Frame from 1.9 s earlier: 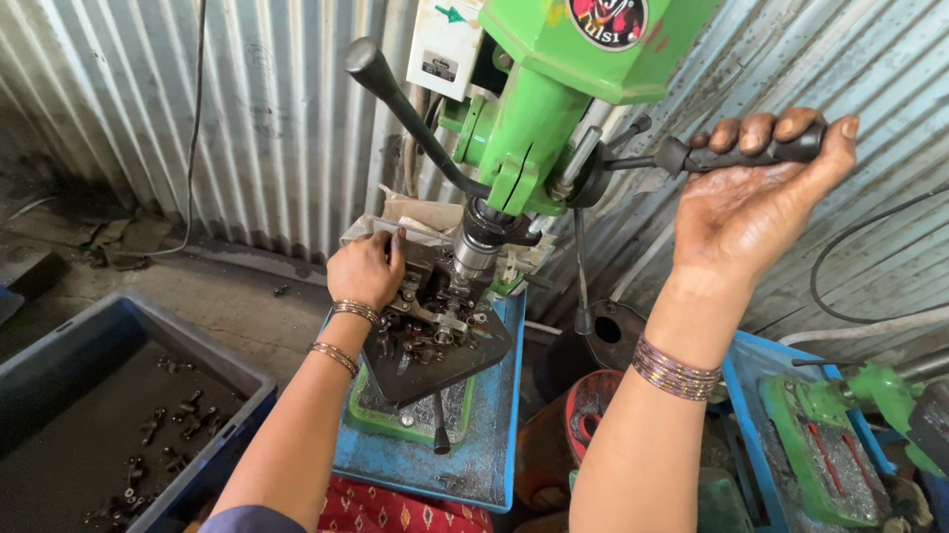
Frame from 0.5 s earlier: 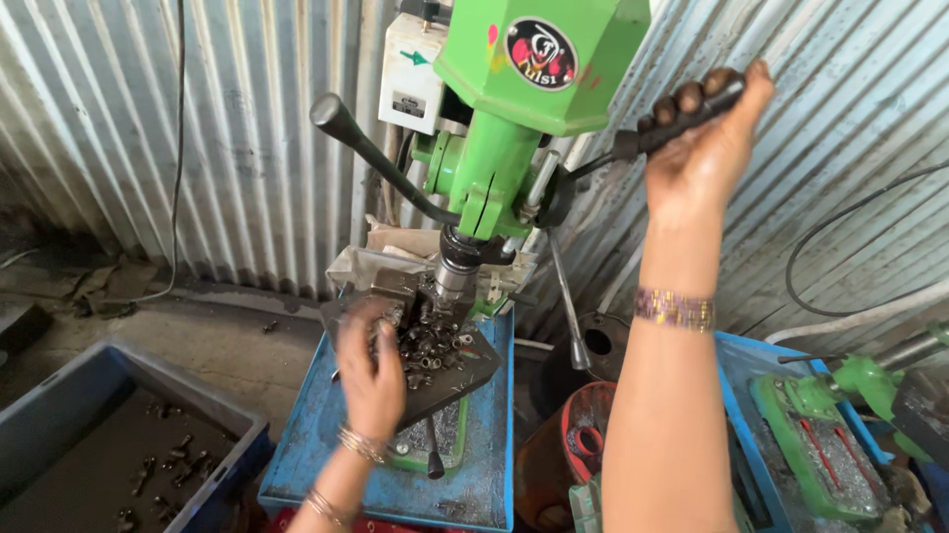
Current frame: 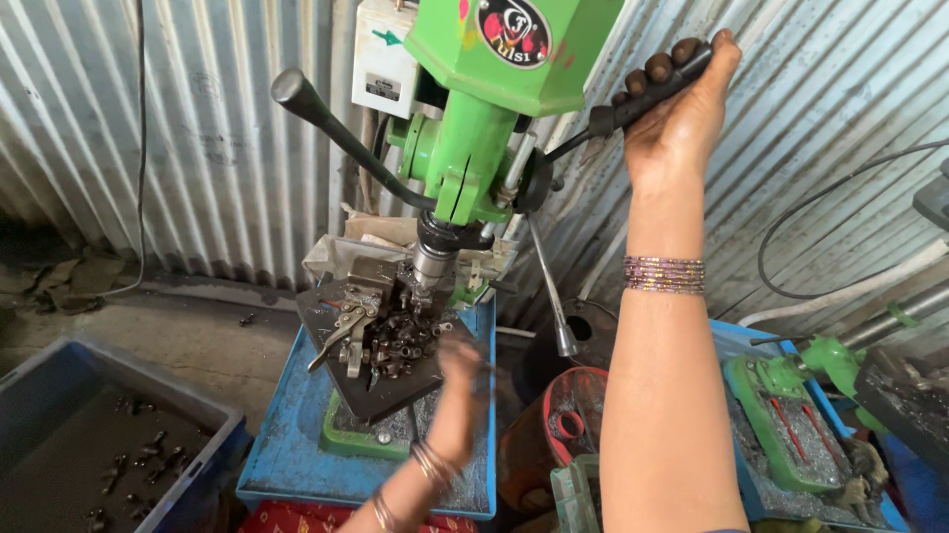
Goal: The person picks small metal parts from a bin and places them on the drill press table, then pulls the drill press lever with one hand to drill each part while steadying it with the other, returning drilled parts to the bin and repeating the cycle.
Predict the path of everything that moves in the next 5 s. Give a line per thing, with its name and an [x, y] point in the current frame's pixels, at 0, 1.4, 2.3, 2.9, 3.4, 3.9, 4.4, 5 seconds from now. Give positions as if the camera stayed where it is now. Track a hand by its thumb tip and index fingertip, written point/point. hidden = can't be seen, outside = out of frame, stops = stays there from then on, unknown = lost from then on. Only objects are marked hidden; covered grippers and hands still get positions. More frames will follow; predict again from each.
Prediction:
drill press feed lever with black grip: [629, 108] [631, 108] [635, 108] [639, 125] [640, 138] [639, 142] [635, 146] [635, 150]
metal toggle clamp: [342, 332] [342, 332] [341, 332] [393, 329] stops
left hand: [467, 354]/[477, 346] [412, 322]/[422, 308] [389, 320]/[383, 292] [358, 250]/[348, 239] [363, 250]/[351, 253] stops
right hand: [731, 35]/[683, 66] [736, 35]/[686, 63] [742, 34]/[689, 64] [755, 61]/[701, 88] [757, 90]/[706, 111] [756, 100]/[700, 119] [758, 104]/[697, 128] [757, 117]/[700, 136]

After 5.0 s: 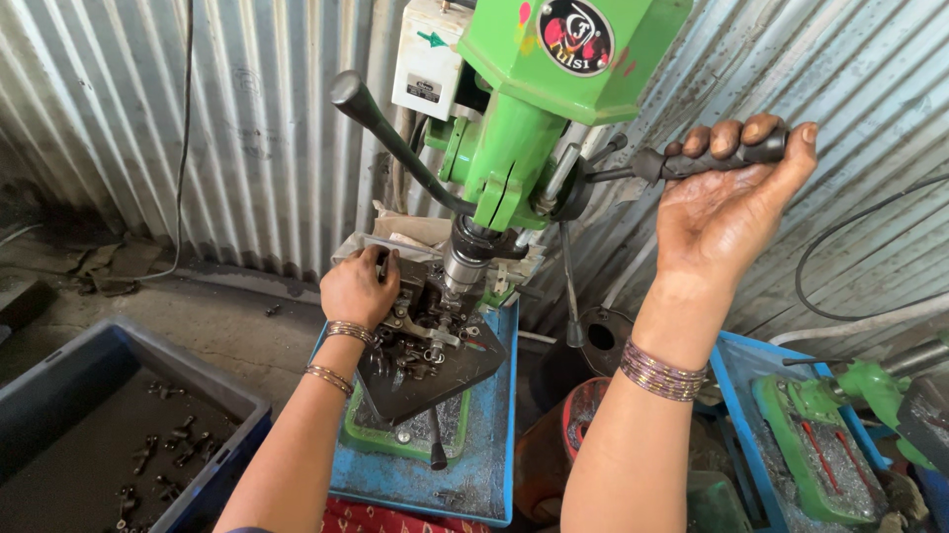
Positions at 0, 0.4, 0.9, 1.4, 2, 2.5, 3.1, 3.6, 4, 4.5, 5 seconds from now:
drill press feed lever with black grip: [684, 163] [681, 167] [680, 170] [678, 188] [677, 122] stops
metal toggle clamp: [420, 330] [420, 330] [420, 330] [420, 330] [372, 335] [406, 349] stops
small dark metal part: [449, 317] [449, 317] [449, 317] [449, 317] [449, 317] [476, 362] hidden hidden hidden hidden hidden
small dark metal part: hidden hidden hidden hidden hidden hidden [455, 325] [482, 349] [445, 328] [445, 321] [447, 317]
left hand: [395, 253]/[379, 257] [393, 254]/[377, 258] [393, 253]/[378, 257] [394, 252]/[376, 259] [407, 320]/[422, 306] [446, 351]/[463, 341] [465, 349]/[465, 341] [488, 364]/[487, 353] [441, 329]/[440, 323] [463, 346]/[427, 319] [393, 263]/[377, 232]
right hand: [821, 135]/[755, 152] [817, 142]/[753, 156] [812, 146]/[747, 158] [808, 183]/[750, 193] [797, 43]/[737, 74] [794, 44]/[737, 75] [800, 47]/[738, 74] [804, 43]/[742, 70] stops

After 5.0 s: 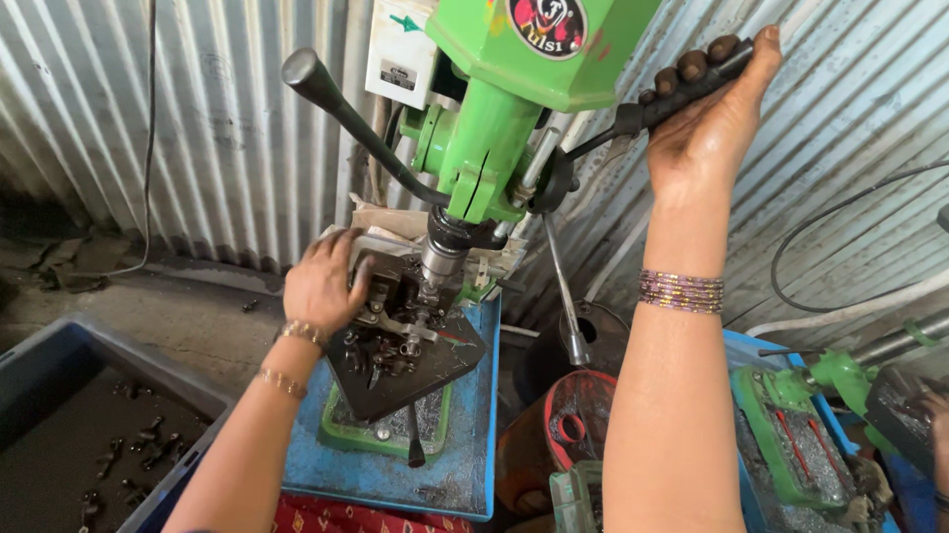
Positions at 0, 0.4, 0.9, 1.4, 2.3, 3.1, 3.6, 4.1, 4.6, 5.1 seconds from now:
drill press feed lever with black grip: [657, 110] [662, 127] [665, 140] [663, 146] [665, 155] [659, 163] [658, 168] [650, 200] [648, 111] [646, 109]
metal toggle clamp: [399, 327] [399, 327] [399, 327] [399, 327] [399, 327] [399, 327] [399, 327] [399, 327] [353, 317] [372, 323]
small dark metal part: [426, 306] [426, 306] [426, 306] [426, 306] [426, 306] [426, 306] [426, 306] [426, 306] [426, 306] [508, 379]
left hand: [371, 254]/[354, 223] [377, 263]/[363, 246] [375, 258]/[365, 249] [376, 258]/[364, 249] [375, 258]/[365, 249] [376, 257]/[365, 249] [376, 255]/[366, 247] [377, 256]/[366, 246] [382, 321]/[393, 304] [492, 376]/[516, 366]
right hand: [781, 36]/[720, 63] [794, 67]/[735, 90] [799, 96]/[740, 110] [796, 108]/[728, 126] [803, 128]/[735, 145] [789, 144]/[729, 157] [787, 150]/[723, 163] [764, 200]/[710, 208] [764, 31]/[706, 64] [763, 35]/[701, 63]

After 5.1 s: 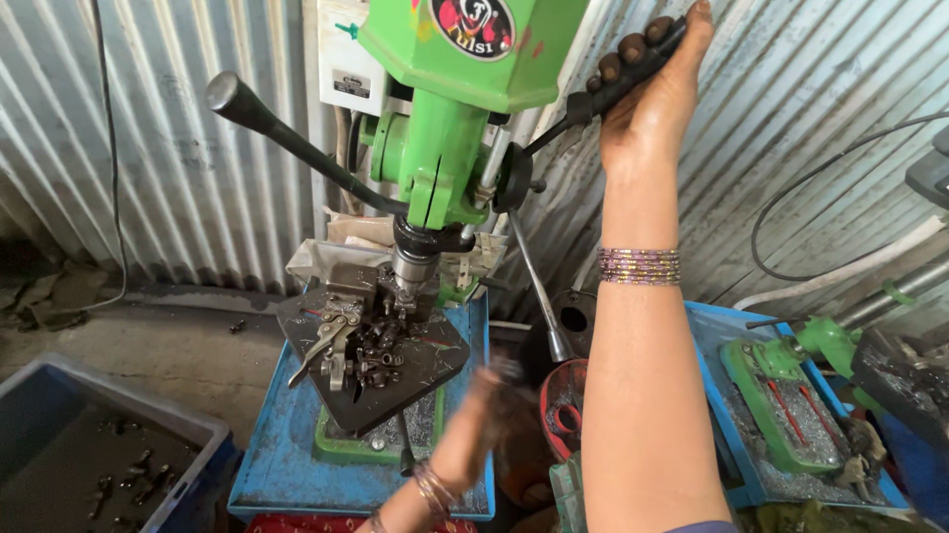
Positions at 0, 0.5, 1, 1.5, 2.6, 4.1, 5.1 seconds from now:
drill press feed lever with black grip: [605, 95] [602, 94] [608, 91] [609, 94] [616, 126] [615, 144] [617, 156]
left hand: [481, 374]/[505, 362] [426, 352]/[428, 335] [399, 332]/[396, 323] [398, 323]/[395, 313] [346, 261]/[334, 267] [342, 259]/[331, 271] [338, 258]/[330, 271]
right hand: [711, 11]/[655, 43] [709, 7]/[658, 38] [714, 9]/[658, 42] [719, 11]/[663, 40] [734, 66]/[682, 96] [734, 110]/[678, 123] [749, 130]/[686, 150]

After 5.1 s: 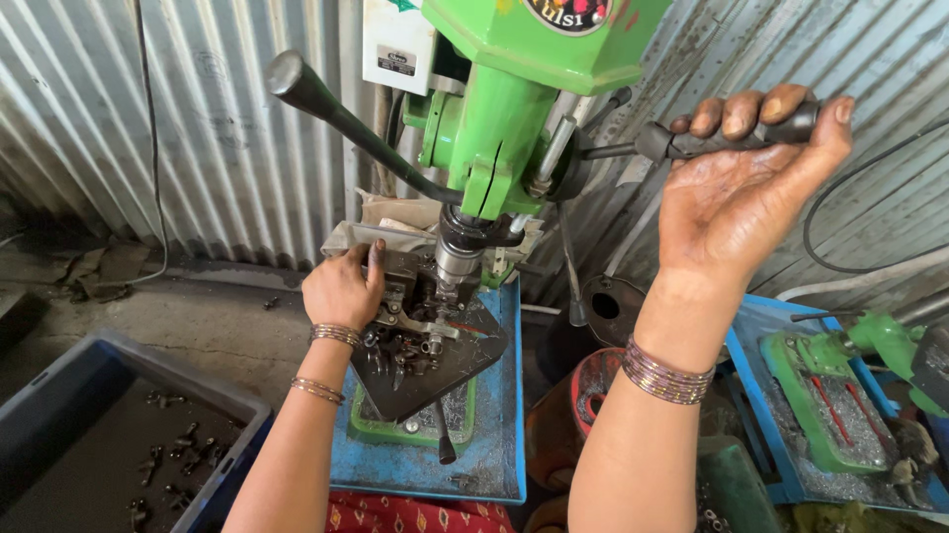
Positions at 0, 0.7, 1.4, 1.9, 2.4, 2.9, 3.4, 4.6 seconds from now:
drill press feed lever with black grip: [692, 142] [684, 187] [668, 69] [667, 68] [665, 69] [665, 69] [667, 70] [674, 67]
small dark metal part: [446, 308] [446, 308] [438, 303] [586, 437] hidden hidden hidden hidden
small dark metal part: hidden hidden hidden hidden [414, 365] [459, 348] [439, 317] [444, 314]
left hand: [379, 242]/[369, 254] [381, 242]/[368, 249] [403, 304]/[429, 289] [583, 427]/[584, 390] [435, 395]/[428, 360] [468, 337]/[470, 342] [419, 313]/[438, 295] [439, 319]/[450, 307]
right hand: [857, 115]/[774, 136] [835, 186]/[757, 202] outside/[731, 5] outside/[732, 7] outside/[730, 6] outside/[732, 6] outside/[736, 6] outside/[736, 7]

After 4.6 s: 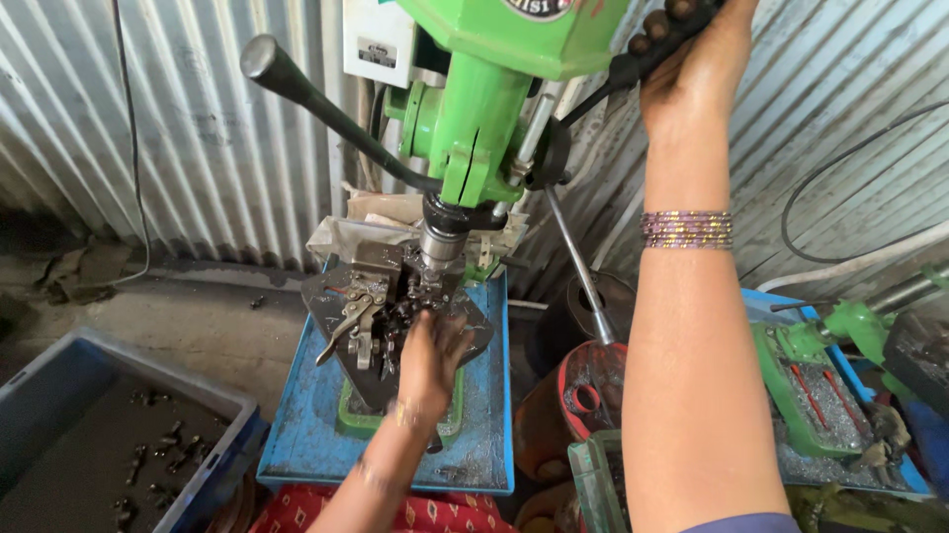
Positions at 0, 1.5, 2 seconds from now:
drill press feed lever with black grip: [647, 58] [668, 101] [666, 106]
left hand: [426, 309]/[436, 298] [371, 242]/[357, 244] [372, 241]/[357, 243]
right hand: outside [806, 57]/[741, 80] [809, 59]/[737, 78]

